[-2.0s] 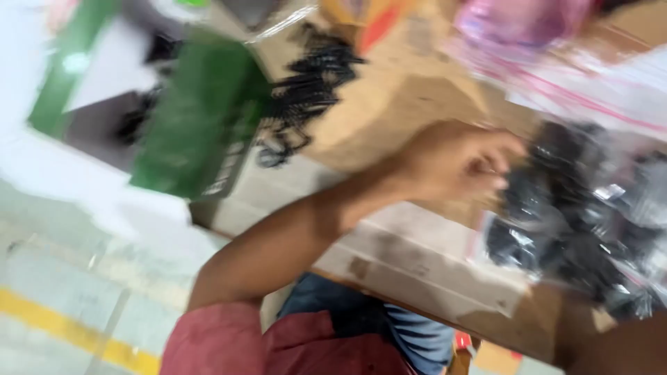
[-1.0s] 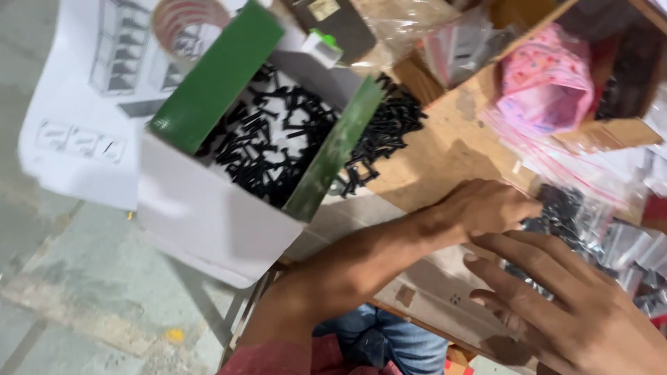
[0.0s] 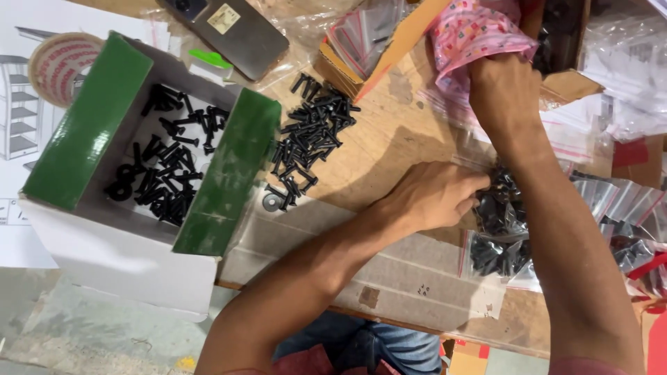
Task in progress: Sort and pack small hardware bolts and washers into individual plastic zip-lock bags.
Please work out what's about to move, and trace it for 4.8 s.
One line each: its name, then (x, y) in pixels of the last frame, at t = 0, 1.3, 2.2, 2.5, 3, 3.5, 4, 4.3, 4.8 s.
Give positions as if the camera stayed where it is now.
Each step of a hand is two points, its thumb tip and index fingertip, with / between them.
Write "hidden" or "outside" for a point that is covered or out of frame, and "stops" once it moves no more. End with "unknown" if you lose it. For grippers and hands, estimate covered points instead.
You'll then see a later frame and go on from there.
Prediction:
small clear zip-lock bag: hidden (464, 133) (465, 132) (466, 135) (483, 149) (467, 145) (458, 144) (465, 148) (469, 173)
left hand: (471, 203)/(482, 186) (459, 138)/(450, 100) (465, 145)/(449, 102) (461, 136)/(445, 92) (470, 147)/(470, 120) (464, 152)/(471, 129) (448, 143)/(455, 123) (457, 149)/(466, 130) (463, 186)/(489, 127)
right hand: (483, 69)/(479, 66) (500, 128)/(491, 108) (468, 153)/(504, 100) (464, 161)/(485, 122) (483, 147)/(481, 147) (472, 148)/(467, 150) (462, 154)/(475, 152) (478, 151)/(482, 139) (476, 154)/(492, 144)

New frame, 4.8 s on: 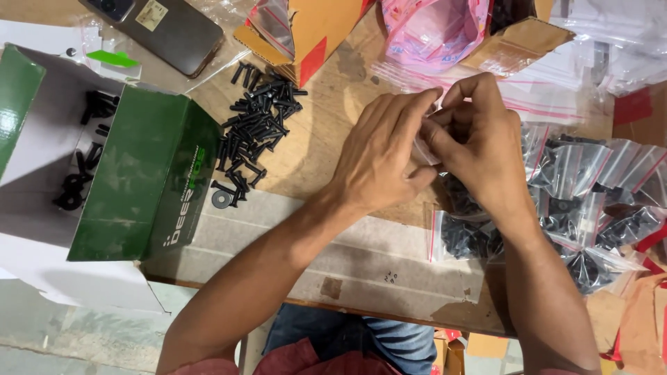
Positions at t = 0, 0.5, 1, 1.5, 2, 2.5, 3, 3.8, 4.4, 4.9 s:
small clear zip-lock bag: (423, 144) (414, 135) (407, 145) hidden hidden hidden hidden hidden (433, 161) (427, 185)
first bunch of black bolts: hidden hidden hidden hidden (264, 120) (295, 104) (312, 119) (316, 127) (444, 122) (436, 181)
left hand: (423, 159)/(437, 89) (427, 147)/(423, 98) (425, 160)/(429, 112) (441, 156)/(430, 125) (447, 159)/(451, 134) (437, 168)/(434, 154) (433, 177)/(432, 163) (438, 176)/(438, 146) (447, 181)/(440, 147) (443, 185)/(432, 151)
right hand: (427, 122)/(445, 108) (428, 168)/(420, 137) (439, 177)/(409, 150) (344, 147)/(328, 110) (269, 139)/(256, 106) (311, 110)/(295, 98) (328, 118)/(314, 109) (326, 141)/(315, 117) (452, 145)/(452, 116) (441, 194)/(431, 169)

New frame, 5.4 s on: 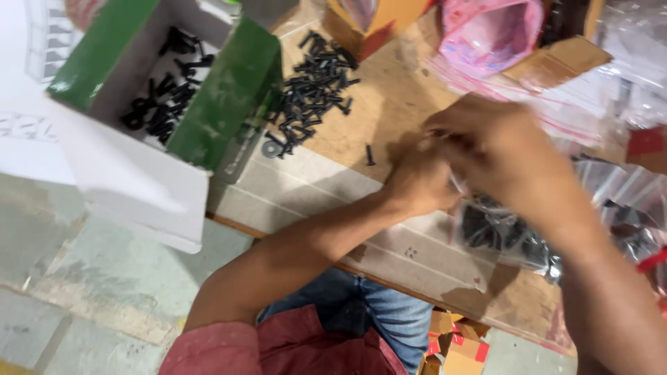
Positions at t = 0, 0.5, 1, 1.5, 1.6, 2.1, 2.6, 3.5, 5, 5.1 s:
small clear zip-lock bag: (459, 179) (477, 197) (474, 189) (471, 179) (468, 172) (467, 162) (470, 168) (473, 163) (475, 168) (471, 178)
second bunch of black bolts: hidden hidden (334, 106) (389, 81) (420, 81) (492, 153) (484, 155) hidden hidden hidden
third bunch of black bolts: hidden hidden hidden hidden hidden hidden hidden hidden (442, 133) (474, 151)
left hand: (474, 174)/(467, 150) (469, 195)/(478, 161) (468, 196)/(475, 166) (469, 191)/(466, 166) (476, 182)/(475, 153) (487, 170)/(482, 134) (493, 177)/(489, 136) (485, 177)/(488, 147) (483, 182)/(483, 163) (489, 188)/(497, 157)
right hand: (433, 138)/(430, 118) (360, 125)/(349, 101) (343, 120)/(331, 100) (389, 99)/(380, 83) (422, 99)/(414, 82) (495, 160)/(483, 143) (501, 164)/(485, 143) (343, 145)/(321, 123) (484, 140)/(472, 120) (504, 151)/(489, 126)

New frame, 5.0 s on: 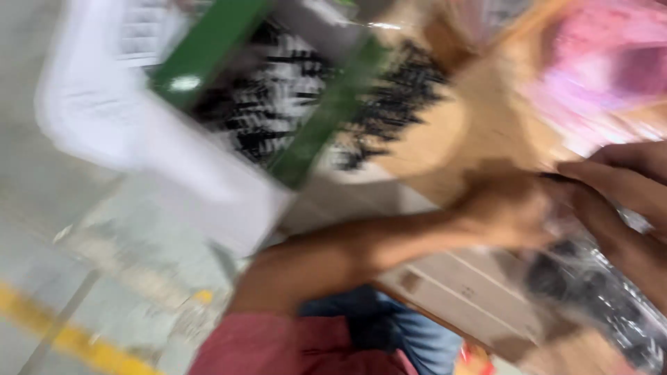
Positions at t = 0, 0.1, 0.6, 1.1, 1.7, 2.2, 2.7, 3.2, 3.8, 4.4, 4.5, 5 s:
small clear zip-lock bag: (558, 217) (557, 228) (555, 214) (542, 184) (543, 202) (550, 235) (561, 240) (559, 235) (557, 228) (559, 229) (555, 229) (554, 228)
third bunch of black bolts: (557, 178) (591, 208) hidden hidden hidden hidden hidden hidden hidden hidden hidden hidden
fourth bunch of black bolts: hidden hidden hidden hidden hidden (362, 149) (359, 143) (420, 140) (593, 225) (583, 223) (583, 222) (574, 224)
left hand: (564, 234)/(568, 214) (577, 244)/(595, 214) (581, 231)/(591, 192) (578, 201)/(601, 167) (558, 232)/(583, 201) (550, 264)/(577, 235) (552, 281)/(586, 238) (559, 260)/(587, 235) (564, 249)/(591, 211) (569, 254)/(581, 221) (566, 255)/(577, 224) (564, 260)/(595, 217)
right hand: (608, 199)/(601, 174) (629, 217)/(620, 186) (606, 240)/(597, 192) (655, 220)/outside (607, 204)/(615, 181) (387, 170)/(373, 153) (370, 163)/(373, 151) (426, 160)/(425, 138) (618, 238)/(612, 210) (616, 248)/(592, 211) (616, 245)/(596, 213) (607, 247)/(593, 213)

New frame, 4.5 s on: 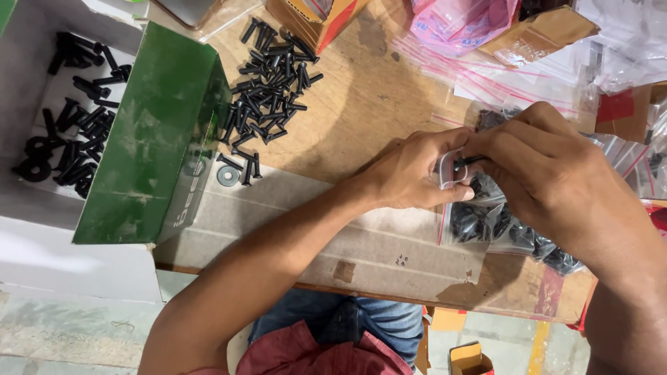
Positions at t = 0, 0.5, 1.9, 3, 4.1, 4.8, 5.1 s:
small clear zip-lock bag: (451, 172) (450, 172) (442, 166) (467, 161) (453, 175) stops
fifth bunch of black bolts: hidden hidden hidden (310, 160) (409, 125) hidden hidden
left hand: (467, 195)/(468, 160) (466, 200)/(481, 148) (456, 186)/(467, 145) (468, 194)/(487, 163) (462, 197)/(459, 158) (468, 201)/(479, 164) (474, 206)/(496, 169)
right hand: (498, 176)/(469, 152) (491, 180)/(467, 153) (432, 162)/(421, 135) (314, 174)/(313, 151) (392, 134)/(388, 114) (295, 122)/(283, 105) (301, 131)/(291, 113)

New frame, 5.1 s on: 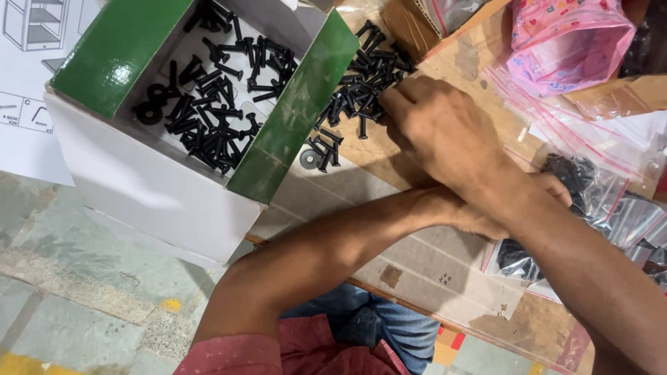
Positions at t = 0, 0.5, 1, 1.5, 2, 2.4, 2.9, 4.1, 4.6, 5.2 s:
small clear zip-lock bag: (523, 207) (527, 208) (530, 211) (533, 211) (535, 211) (536, 211) hidden (525, 213) (512, 214) hidden
sixth bunch of black bolts: (386, 115) (553, 157) hidden hidden hidden hidden hidden hidden hidden hidden
seventh bunch of black bolts: hidden hidden hidden hidden (367, 121) (367, 145) (431, 149) (541, 214) hidden hidden
left hand: (533, 239)/(566, 208) (538, 235)/(547, 198) (540, 235)/(558, 193) (529, 228)/(550, 194) (539, 227)/(560, 190) (542, 241)/(565, 204) (537, 238)/(557, 207) (539, 241)/(554, 200) (542, 240)/(563, 198) (534, 238)/(561, 188)
right hand: (400, 127)/(397, 107) (562, 169)/(565, 148) (579, 229)/(569, 200) (489, 180)/(483, 155) (375, 141)/(372, 128) (361, 152)/(364, 143) (439, 174)/(444, 157) (591, 240)/(570, 196) (565, 235)/(544, 201) (526, 230)/(508, 201)

